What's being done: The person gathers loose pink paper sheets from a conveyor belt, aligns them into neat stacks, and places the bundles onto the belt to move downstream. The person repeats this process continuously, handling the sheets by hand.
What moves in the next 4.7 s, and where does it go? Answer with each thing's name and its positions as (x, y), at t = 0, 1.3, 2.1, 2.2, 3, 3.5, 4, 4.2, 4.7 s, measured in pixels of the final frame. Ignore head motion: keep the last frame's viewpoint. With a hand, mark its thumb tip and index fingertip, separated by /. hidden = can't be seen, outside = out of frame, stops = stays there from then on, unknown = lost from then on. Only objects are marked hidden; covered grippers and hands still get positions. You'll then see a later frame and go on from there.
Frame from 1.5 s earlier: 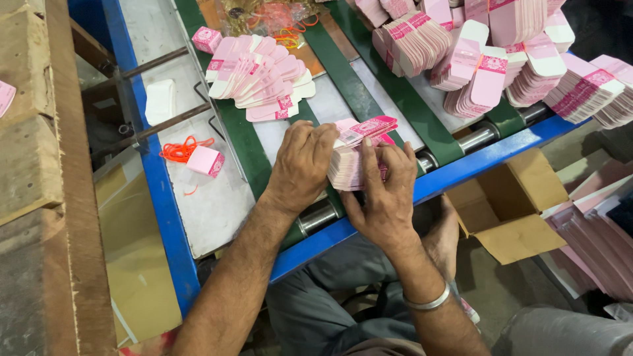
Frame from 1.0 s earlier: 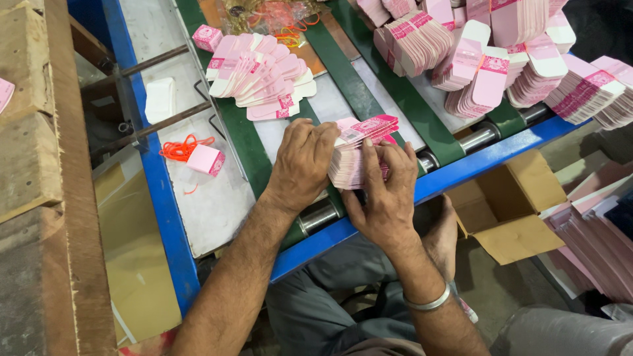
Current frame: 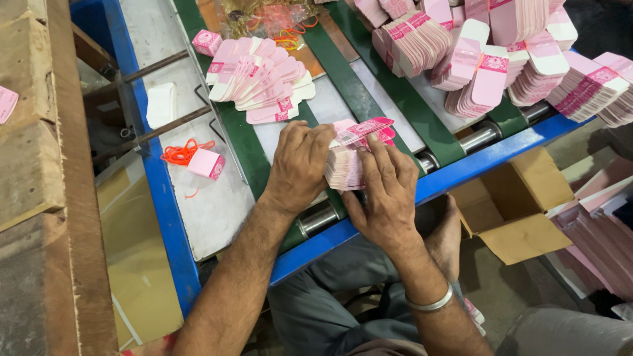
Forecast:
stack of pink carton blanks: (353, 153) (339, 143) (340, 140) (342, 140) (342, 144) (340, 141) (337, 141) (336, 137) (323, 142)
left hand: (332, 155)/(333, 128) (339, 173)/(319, 132) (341, 178)/(303, 117) (343, 179)/(298, 113) (349, 176)/(289, 117) (348, 175)/(294, 115) (342, 174)/(309, 137) (341, 173)/(310, 131) (342, 169)/(317, 129)
right hand: (346, 191)/(363, 149) (337, 177)/(336, 103) (347, 165)/(352, 108) (350, 164)/(356, 107) (352, 171)/(361, 108) (345, 161)/(362, 108) (343, 162)/(352, 122) (342, 159)/(350, 120) (333, 171)/(319, 119)

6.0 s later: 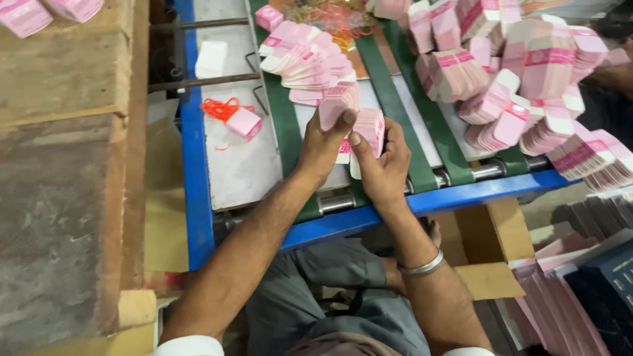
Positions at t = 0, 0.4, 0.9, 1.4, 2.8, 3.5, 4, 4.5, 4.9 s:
stack of pink carton blanks: (354, 124) (357, 125) (349, 128) (318, 118) (324, 129) (333, 137) (329, 133) (322, 125) (318, 114)
orange rubber band: hidden hidden hidden hidden (344, 83) (347, 103) (344, 93) (359, 81) (344, 113)
left hand: (353, 114)/(350, 108) (351, 109)/(355, 105) (351, 109)/(348, 105) (295, 79)/(310, 75) (306, 87)/(325, 82) (318, 96)/(338, 93) (314, 95)/(331, 90) (312, 87)/(321, 77) (333, 86)/(314, 82)
right hand: (352, 135)/(370, 118) (353, 138)/(376, 123) (340, 142)/(365, 126) (391, 39)/(389, 35) (351, 83)/(348, 84) (346, 93)/(344, 94) (350, 95)/(352, 108) (382, 87)/(360, 83) (355, 140)/(339, 109)

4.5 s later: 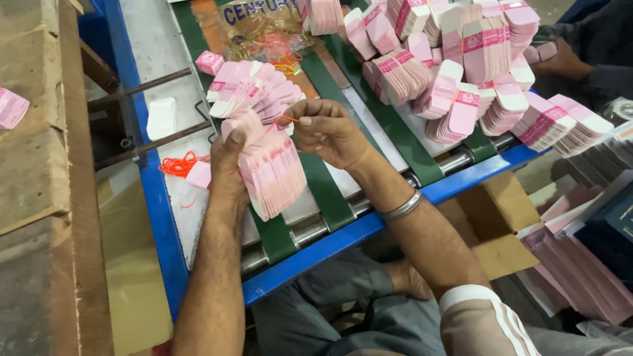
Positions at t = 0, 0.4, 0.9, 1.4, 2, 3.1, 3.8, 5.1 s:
stack of pink carton blanks: (266, 166) (259, 157) (220, 146) (203, 147) (198, 151) (218, 201) (268, 190) (280, 163)
orange rubber band: (285, 120) (279, 154) (240, 206) (225, 214) (282, 165) (273, 153) (287, 136) hidden
left hand: (242, 137)/(255, 120) (265, 129)/(248, 127) (185, 121)/(192, 115) (126, 133)/(171, 109) (123, 132)/(165, 115) (172, 172)/(231, 144) (222, 168)/(271, 143) (285, 136)/(259, 140)
right hand: (308, 120)/(288, 121) (296, 177)/(275, 150) (266, 248)/(255, 220) (258, 239)/(252, 230) (313, 153)/(312, 159) (307, 150)/(269, 135) (292, 119)/(304, 132) (278, 198)/(273, 173)

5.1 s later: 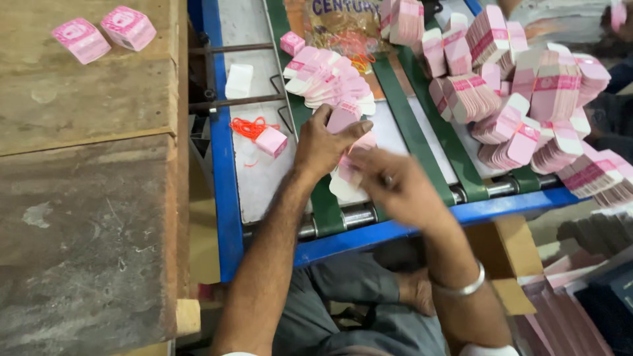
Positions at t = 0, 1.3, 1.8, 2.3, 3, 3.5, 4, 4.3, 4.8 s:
stack of pink carton blanks: (351, 146) (325, 115) (330, 115) (332, 117) (371, 144) (376, 149) (385, 151) (385, 153) (372, 153)
left hand: (367, 122)/(336, 121) (324, 98)/(317, 89) (324, 96)/(323, 88) (340, 98)/(331, 91) (365, 120)/(356, 109) (384, 168)/(364, 106) (378, 190)/(355, 119) (381, 194)/(356, 124) (375, 184)/(357, 125)
right hand: (358, 174)/(356, 151) (344, 179)/(343, 160) (334, 189)/(335, 171) (352, 174)/(360, 163) (373, 155)/(381, 129) (384, 174)/(378, 125) (446, 131)/(427, 112) (428, 129)/(404, 120) (368, 139)/(390, 89)

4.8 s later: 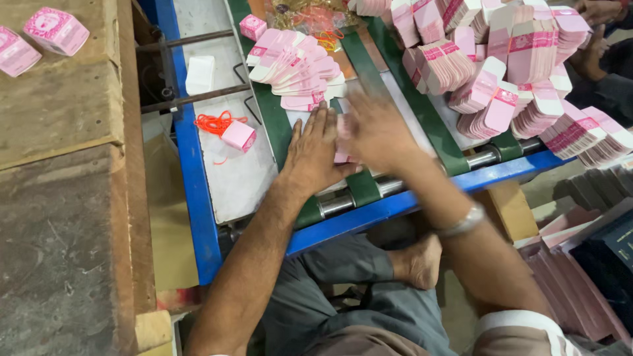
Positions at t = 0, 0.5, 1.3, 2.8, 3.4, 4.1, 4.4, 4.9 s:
stack of pink carton blanks: (346, 138) (343, 134) (388, 100) (476, 46) stops
left hand: (355, 170)/(330, 110) (351, 167)/(333, 112) (364, 168)/(325, 92) (361, 197)/(364, 193) (397, 345)/(392, 326) (393, 348)/(393, 338) (397, 343)/(402, 329) (402, 334)/(398, 329)
right hand: (339, 125)/(357, 69) (329, 147)/(350, 93) (394, 106)/(419, 69) (397, 165)/(420, 144) (398, 167)/(417, 148) (398, 166)/(417, 147) (398, 165)/(416, 147) (395, 164)/(411, 147)

